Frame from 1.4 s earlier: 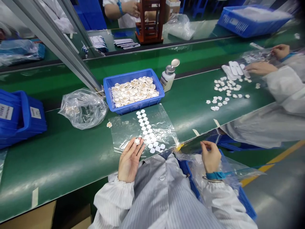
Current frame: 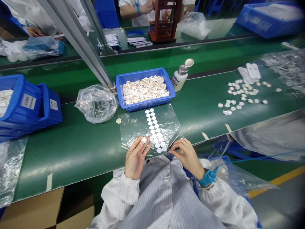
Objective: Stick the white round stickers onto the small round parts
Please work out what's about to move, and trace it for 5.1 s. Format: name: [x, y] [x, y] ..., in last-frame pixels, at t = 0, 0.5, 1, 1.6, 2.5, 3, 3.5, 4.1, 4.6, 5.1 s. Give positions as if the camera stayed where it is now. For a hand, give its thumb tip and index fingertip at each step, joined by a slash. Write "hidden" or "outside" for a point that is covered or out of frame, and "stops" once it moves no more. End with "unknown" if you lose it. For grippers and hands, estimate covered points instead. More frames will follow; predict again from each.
small round white part: [144, 140] [147, 132] [132, 130] [142, 137] [140, 147] [141, 147] [142, 147] [144, 150] [142, 148] [143, 145]
white round sticker: [169, 151] [146, 155] [140, 148] [148, 139] [147, 143] [147, 143] [145, 144] [143, 148] [142, 145] [145, 142]
left hand: [142, 141]/[142, 136] [146, 133]/[145, 127] [133, 130]/[130, 123] [142, 136]/[140, 127] [145, 145]/[145, 132] [146, 147]/[146, 134] [144, 146]/[143, 134] [144, 151]/[141, 133] [143, 150]/[142, 133] [145, 145]/[141, 129]
right hand: [170, 150]/[173, 151] [153, 162]/[150, 161] [139, 152]/[140, 146] [146, 143]/[147, 135] [147, 146]/[143, 138] [147, 146]/[143, 138] [144, 145]/[142, 138] [143, 147]/[148, 147] [143, 149]/[141, 140] [142, 144]/[140, 140]

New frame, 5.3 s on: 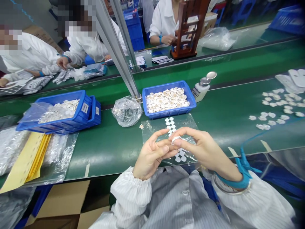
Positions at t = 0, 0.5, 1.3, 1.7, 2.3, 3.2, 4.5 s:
small round white part: [176, 139] [226, 123] [247, 114] stops
small round white part: [142, 127] [141, 124] [144, 129] [173, 137] [171, 143] [176, 148] [167, 139]
left hand: [172, 146]/[169, 132] [143, 125]/[142, 125] [144, 128]/[141, 127] [174, 135]/[168, 139] [173, 143]/[172, 138] [180, 150]/[177, 144] [163, 134]/[170, 135]
right hand: [175, 140]/[175, 142] [225, 121]/[227, 121] [219, 126]/[217, 127] [172, 142]/[170, 133] [178, 145]/[175, 143] [178, 145]/[180, 148] [241, 159]/[241, 158]

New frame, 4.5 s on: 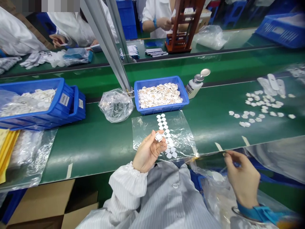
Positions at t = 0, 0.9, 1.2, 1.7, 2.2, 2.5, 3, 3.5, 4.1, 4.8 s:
small round white part: [159, 137] [152, 137] [152, 137] [152, 136] [152, 137] [152, 139] [152, 139] [160, 134] [157, 134] [163, 144]
white round sticker: [174, 155] [174, 155] [174, 155] [174, 155] [174, 155] [174, 155] [175, 158] [161, 152] [160, 152] [166, 144]
left hand: [155, 131]/[163, 132] [149, 134]/[155, 134] [149, 133]/[156, 135] [150, 132]/[157, 134] [149, 134]/[156, 136] [150, 135]/[156, 137] [150, 135]/[156, 137] [155, 128]/[162, 131] [150, 125]/[161, 129] [162, 131]/[172, 146]
right hand: [225, 154]/[225, 153] [188, 150]/[185, 146] [175, 146]/[174, 146] [182, 145]/[184, 147] [224, 162]/[223, 158] [176, 158]/[178, 154] [178, 152]/[176, 154] [163, 150]/[164, 152] [162, 154]/[163, 152] [164, 149]/[165, 143]

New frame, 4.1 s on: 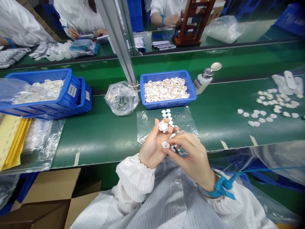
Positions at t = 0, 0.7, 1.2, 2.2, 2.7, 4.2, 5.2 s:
small round white part: [163, 127] [170, 138] [171, 139] [187, 139] [191, 140] [189, 142] [187, 131]
white round sticker: [165, 145] [172, 137] [172, 138] [172, 139] [173, 141] [179, 140] [177, 131]
left hand: [156, 118]/[167, 122] [169, 123]/[178, 139] [168, 124]/[179, 140] [173, 126]/[177, 142] [174, 127]/[178, 141] [173, 144]/[177, 140] [175, 129]/[176, 131]
right hand: [167, 147]/[169, 145] [171, 141]/[172, 136] [171, 142]/[171, 137] [172, 140]/[170, 137] [173, 141]/[171, 138] [178, 143]/[180, 141] [178, 127]/[173, 127]

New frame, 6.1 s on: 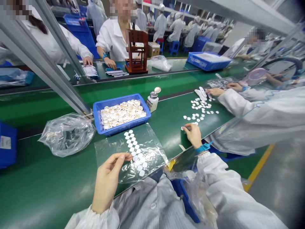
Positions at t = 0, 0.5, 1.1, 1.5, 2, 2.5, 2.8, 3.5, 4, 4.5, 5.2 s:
small round white part: [183, 128] [185, 115] stops
small round white part: hidden hidden hidden hidden [111, 117] [125, 134] [124, 144] [122, 151] [119, 156] [118, 161] [122, 163]
small round white part: hidden hidden hidden hidden hidden [115, 145] [110, 151] [97, 165] stops
left hand: [126, 153]/[129, 156] [122, 153]/[122, 156] [104, 139]/[108, 139] [121, 115]/[118, 114] [110, 109]/[113, 111] [124, 128]/[129, 137] [123, 144]/[126, 148] [121, 151]/[128, 150] [120, 159]/[122, 147] [121, 163]/[120, 154] [126, 167]/[124, 158]
right hand: [183, 125]/[185, 125] [187, 116]/[195, 111] [159, 131]/[158, 130] [140, 146]/[143, 150] [142, 144]/[145, 149] [136, 141]/[135, 133] [127, 145]/[125, 144] [123, 148]/[124, 149] [121, 155]/[123, 161] [126, 157]/[121, 159] [126, 158]/[126, 161]

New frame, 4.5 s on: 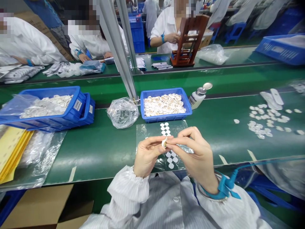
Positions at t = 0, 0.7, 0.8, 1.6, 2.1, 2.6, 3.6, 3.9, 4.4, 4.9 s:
small round white part: [164, 144] [167, 147] [167, 148] [168, 151] [168, 150] [172, 152] [173, 155] [174, 155] [165, 146] [155, 143]
left hand: [167, 147]/[166, 139] [170, 152]/[168, 143] [171, 153]/[167, 143] [174, 157]/[170, 147] [172, 155]/[170, 145] [180, 159]/[174, 147] [179, 161]/[174, 150] [181, 161]/[176, 149] [166, 147]/[164, 141] [155, 142]/[154, 139]
right hand: [171, 143]/[168, 144] [171, 144]/[171, 147] [171, 144]/[172, 148] [172, 147]/[173, 150] [173, 147]/[174, 149] [175, 146]/[177, 149] [177, 150]/[178, 153] [178, 150]/[179, 152] [207, 157]/[211, 161] [227, 167]/[226, 170]

